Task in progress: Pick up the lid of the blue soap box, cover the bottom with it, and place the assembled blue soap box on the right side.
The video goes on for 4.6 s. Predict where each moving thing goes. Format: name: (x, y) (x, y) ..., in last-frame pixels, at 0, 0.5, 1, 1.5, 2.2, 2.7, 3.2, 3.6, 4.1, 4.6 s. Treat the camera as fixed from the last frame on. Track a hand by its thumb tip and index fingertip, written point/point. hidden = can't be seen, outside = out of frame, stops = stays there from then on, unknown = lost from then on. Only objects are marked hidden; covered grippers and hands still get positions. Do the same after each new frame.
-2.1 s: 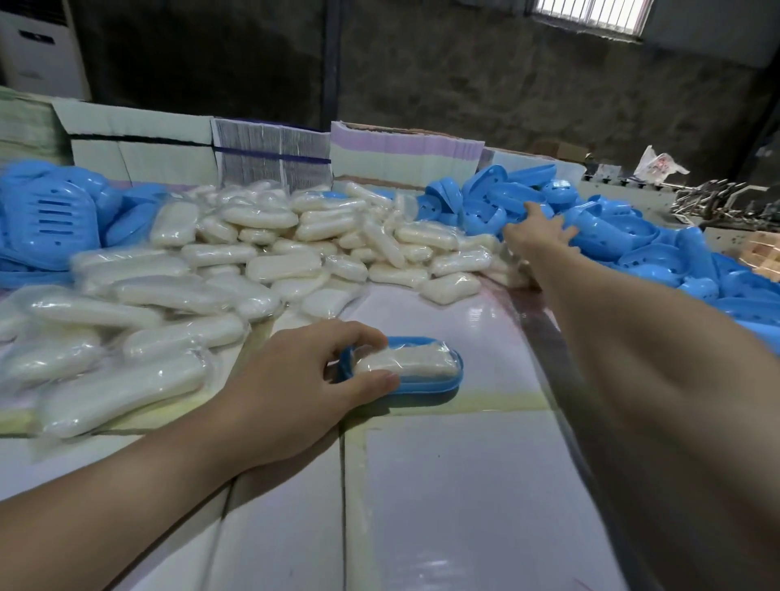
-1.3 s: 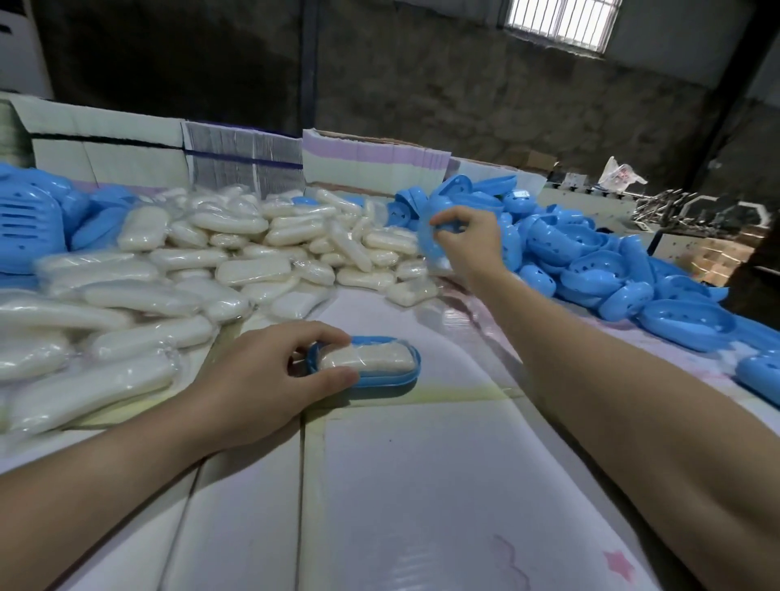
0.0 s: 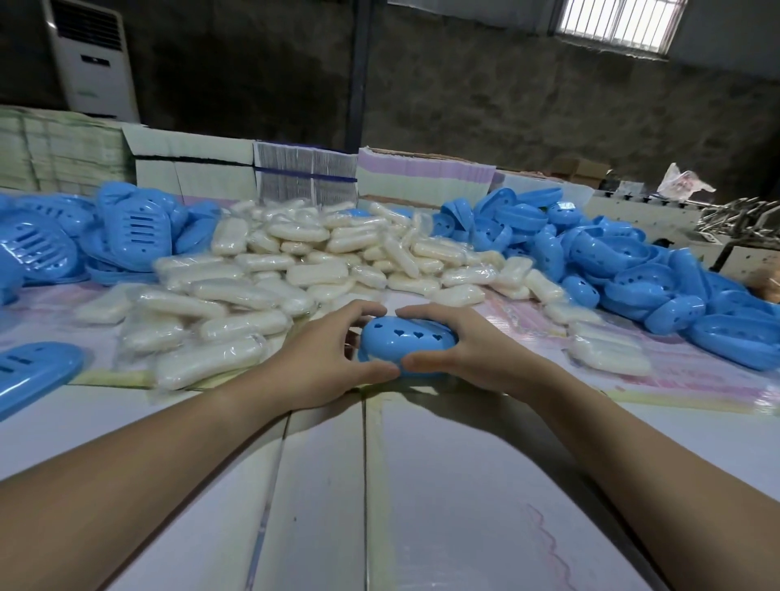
blue soap box bottom: (408, 372) hidden hidden hidden (403, 360) (396, 355) (425, 372) (431, 369) (425, 375) (419, 381)
wrapped white soap bar: hidden hidden hidden hidden hidden hidden (413, 358) (432, 356) hidden hidden
blue soap box lid with heart holes: (408, 339) (404, 347) (408, 346) (410, 350) (402, 341) (397, 338) (428, 329) (473, 317) (421, 345) (421, 355)
left hand: (399, 368)/(391, 308) (395, 380)/(400, 315) (397, 376)/(395, 310) (397, 381)/(404, 315) (392, 375)/(398, 330) (386, 367)/(375, 339) (382, 362)/(391, 314) (382, 367)/(390, 334) (396, 370)/(397, 317) (418, 370)/(419, 326)
right hand: (401, 360)/(391, 314) (401, 379)/(381, 320) (404, 377)/(385, 323) (409, 384)/(388, 317) (407, 382)/(388, 324) (393, 373)/(387, 323) (417, 349)/(406, 291) (460, 335)/(462, 280) (409, 362)/(406, 307) (434, 371)/(418, 330)

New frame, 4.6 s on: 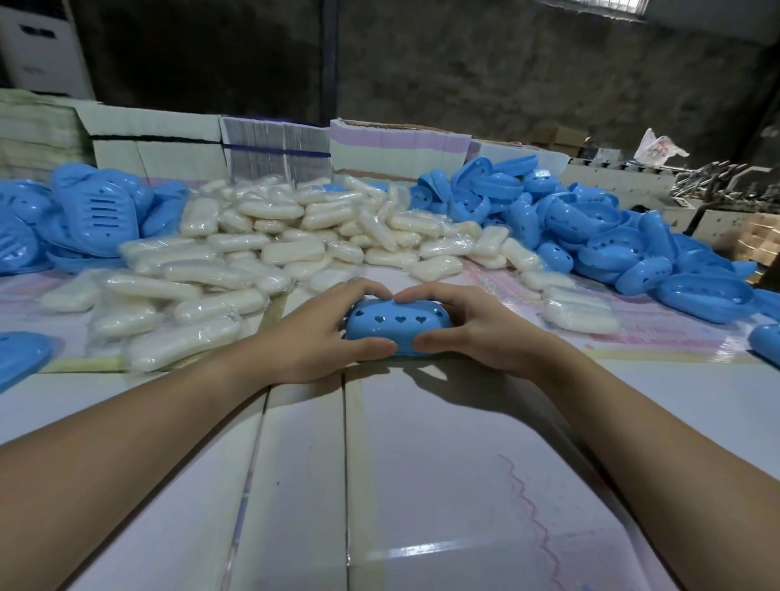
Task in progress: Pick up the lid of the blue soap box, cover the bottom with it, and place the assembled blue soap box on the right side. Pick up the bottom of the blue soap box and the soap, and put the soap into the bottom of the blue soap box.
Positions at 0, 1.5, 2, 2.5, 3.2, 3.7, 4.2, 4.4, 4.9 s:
blue soap box bottom: (397, 350) (738, 348) (765, 353) outside hidden hidden hidden hidden hidden
blue soap box lid with heart holes: (397, 324) (745, 336) (772, 339) outside hidden hidden hidden hidden hidden
blue soap box bottom: hidden hidden hidden hidden hidden hidden (63, 230) (162, 204) (365, 324)
left hand: (395, 339)/(395, 296) (369, 329)/(366, 302) unknown
right hand: (412, 339)/(393, 300) (706, 343)/(746, 329) unknown

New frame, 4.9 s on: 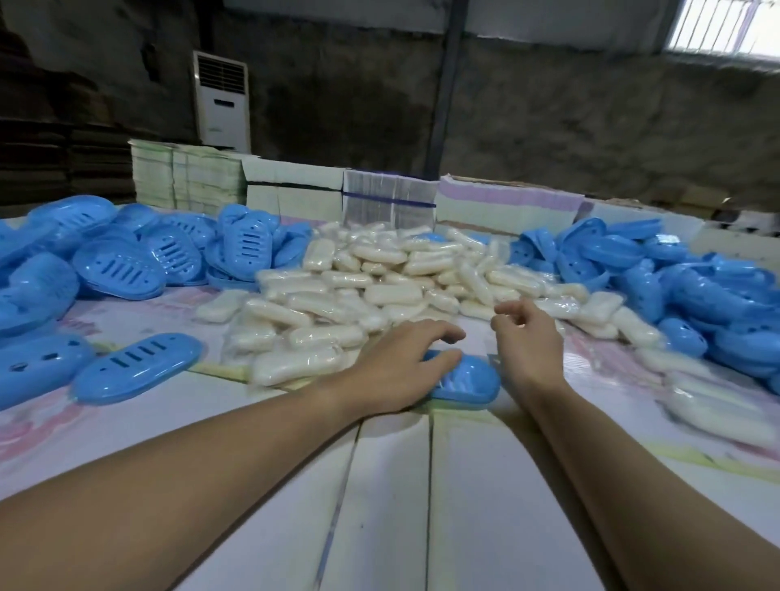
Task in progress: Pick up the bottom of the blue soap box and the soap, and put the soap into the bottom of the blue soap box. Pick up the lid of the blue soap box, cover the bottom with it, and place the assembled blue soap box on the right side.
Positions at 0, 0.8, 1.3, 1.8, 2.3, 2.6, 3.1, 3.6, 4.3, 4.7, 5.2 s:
blue soap box bottom: (457, 378) (447, 372) (451, 376) (454, 377) (451, 378) (449, 375) (448, 375) (461, 378) (487, 388) stops
wrapped white soap bar: (539, 328) (544, 326) (515, 347) (452, 360) (447, 366) (444, 364) (447, 363) (463, 366) (490, 377) (487, 377) (487, 383)
blue soap box lid with heart holes: hidden (636, 291) (636, 291) (636, 291) (636, 291) (636, 291) (636, 291) (636, 291) (651, 290) (523, 272) (495, 347)
left hand: (461, 357)/(467, 335) (458, 397)/(465, 333) (461, 398)/(449, 329) (453, 393)/(442, 341) (454, 389)/(436, 349) (452, 387)/(433, 347) (449, 387)/(433, 347) (454, 383)/(448, 345) (464, 383)/(473, 350) (465, 389)/(469, 343) (470, 397)/(468, 332)
right hand: (500, 319)/(495, 307) (498, 340)/(512, 324) (513, 338)/(526, 329) (463, 372)/(461, 349) (475, 368)/(469, 361) (474, 368)/(470, 360) (484, 372)/(474, 356) (563, 304)/(554, 291) (608, 285)/(603, 277) (523, 274)/(548, 237) (500, 339)/(510, 313)

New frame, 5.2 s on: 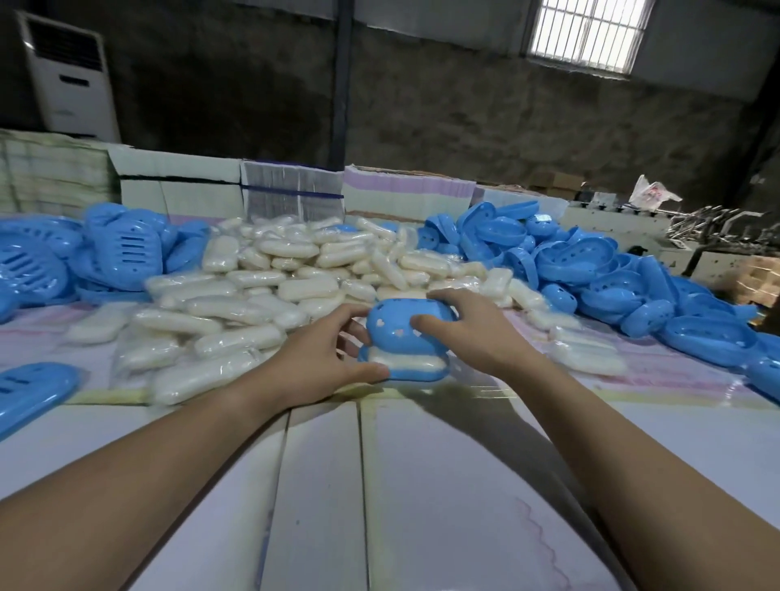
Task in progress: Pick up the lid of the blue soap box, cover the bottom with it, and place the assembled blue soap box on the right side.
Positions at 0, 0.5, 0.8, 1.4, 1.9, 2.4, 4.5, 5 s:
blue soap box bottom: (405, 370) (413, 380) (409, 388) (399, 384) (399, 384) (397, 381) outside outside
blue soap box lid with heart holes: (409, 327) (409, 353) (404, 363) (397, 355) (398, 355) (397, 359) outside outside
left hand: (391, 376)/(384, 316) (392, 381)/(390, 326) (397, 393)/(399, 323) (392, 398)/(404, 319) (394, 393)/(394, 325) (392, 391)/(398, 335) unknown
right hand: (413, 319)/(421, 293) (401, 361)/(400, 329) (396, 372)/(391, 335) (395, 367)/(392, 331) (400, 375)/(391, 331) (393, 373)/(384, 335) (688, 338)/(693, 334) (391, 300)/(392, 320)

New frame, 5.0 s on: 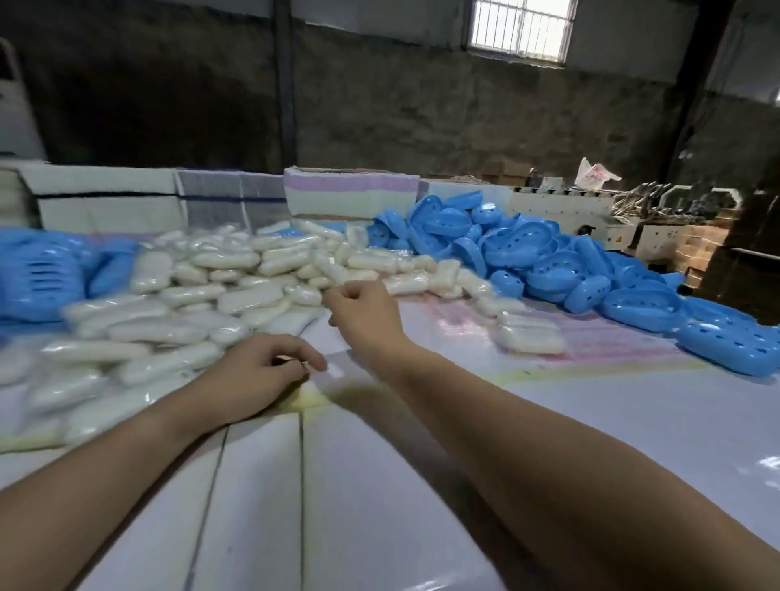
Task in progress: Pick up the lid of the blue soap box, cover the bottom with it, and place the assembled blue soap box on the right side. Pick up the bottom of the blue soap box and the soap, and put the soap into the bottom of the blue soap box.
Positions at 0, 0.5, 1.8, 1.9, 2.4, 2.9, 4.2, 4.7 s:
blue soap box bottom: hidden hidden hidden hidden outside outside (337, 374) (341, 375)
left hand: (306, 368)/(328, 370) (262, 353)/(290, 361) outside outside outside outside (344, 388)/(341, 335) (347, 386)/(349, 337)
right hand: (329, 303)/(333, 324) (296, 331)/(291, 343) (185, 420)/(165, 394) (186, 419)/(167, 392) (187, 418)/(167, 393) (186, 415)/(168, 391) (382, 323)/(382, 307) (464, 339)/(475, 317)

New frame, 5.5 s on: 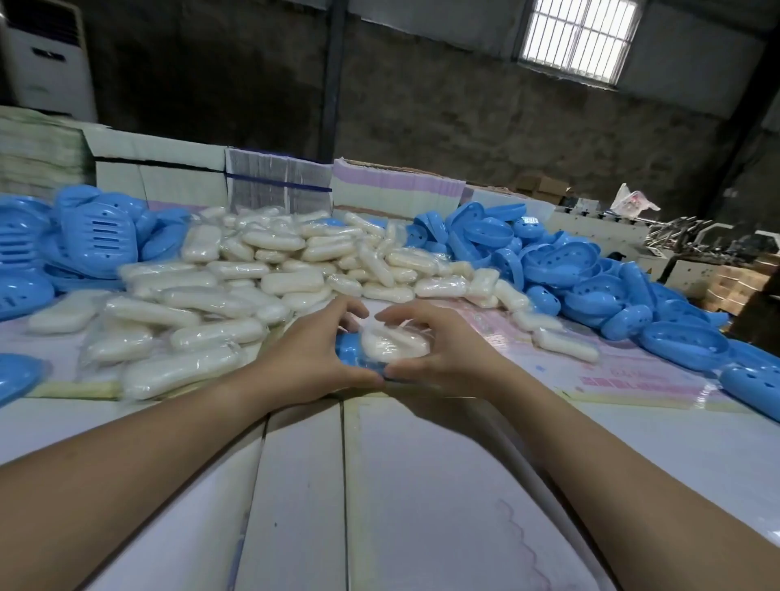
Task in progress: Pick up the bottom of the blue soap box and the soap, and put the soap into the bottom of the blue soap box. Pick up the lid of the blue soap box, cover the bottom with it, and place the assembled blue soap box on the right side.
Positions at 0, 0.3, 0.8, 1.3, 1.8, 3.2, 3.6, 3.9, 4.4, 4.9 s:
blue soap box bottom: (363, 353) (382, 368) (381, 367) (380, 367) (384, 362) (386, 366) (389, 369) (385, 372) (383, 370) (378, 366)
wrapped white soap bar: (394, 342) (378, 350) (375, 352) (370, 351) (372, 339) (380, 345) (373, 347) (370, 353) (361, 351) hidden
blue soap box lid with heart holes: (507, 268) (507, 268) (507, 268) (507, 268) (500, 263) (384, 307) (394, 341) (390, 340) (388, 340) (380, 344)
left hand: (387, 381)/(372, 313) (386, 379)/(374, 322) (383, 380)/(367, 336) (384, 379)/(366, 334) (387, 363)/(376, 346) (387, 366)/(373, 316) (383, 369)/(361, 322) (383, 381)/(374, 313) (383, 376)/(366, 310) (369, 376)/(371, 323)
right hand: (384, 369)/(378, 317) (385, 352)/(372, 311) (417, 354)/(398, 328) (412, 359)/(400, 337) (485, 276)/(490, 264) (394, 305)/(359, 271) (383, 341)/(371, 312) (382, 363)/(366, 316) (380, 363)/(363, 315) (384, 379)/(358, 325)

